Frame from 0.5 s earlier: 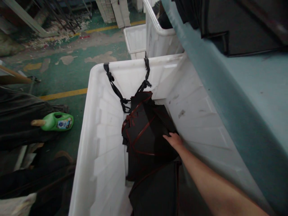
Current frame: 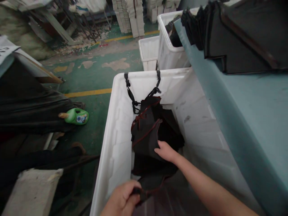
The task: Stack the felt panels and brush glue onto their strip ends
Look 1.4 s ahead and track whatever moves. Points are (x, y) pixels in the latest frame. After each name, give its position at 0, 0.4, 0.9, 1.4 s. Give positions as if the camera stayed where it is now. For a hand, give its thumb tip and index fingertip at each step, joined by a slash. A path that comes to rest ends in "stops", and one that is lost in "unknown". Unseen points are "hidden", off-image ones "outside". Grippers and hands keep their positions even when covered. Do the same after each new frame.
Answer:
black felt panels with brown strips: (151, 156) (138, 199) outside hidden
left hand: (138, 196)/(143, 201) (122, 204)/(130, 213) outside unknown
right hand: (157, 151)/(151, 145) (153, 214)/(139, 210) outside unknown

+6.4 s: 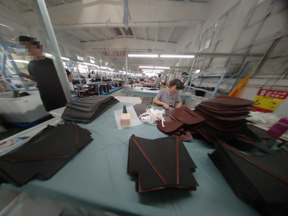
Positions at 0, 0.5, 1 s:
black felt panels with brown strips: hidden (193, 162) (169, 158)

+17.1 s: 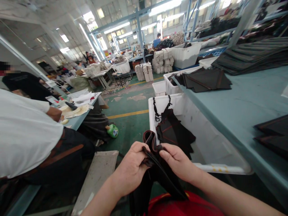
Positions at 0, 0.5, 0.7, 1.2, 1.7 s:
black felt panels with brown strips: (152, 168) (156, 165) (157, 164) (205, 132) outside
left hand: (149, 163)/(153, 164) (153, 164)/(159, 163) (152, 161)/(160, 160) unknown
right hand: (159, 151)/(158, 157) (157, 156)/(157, 157) (158, 154)/(154, 152) (283, 136)/(268, 138) unknown

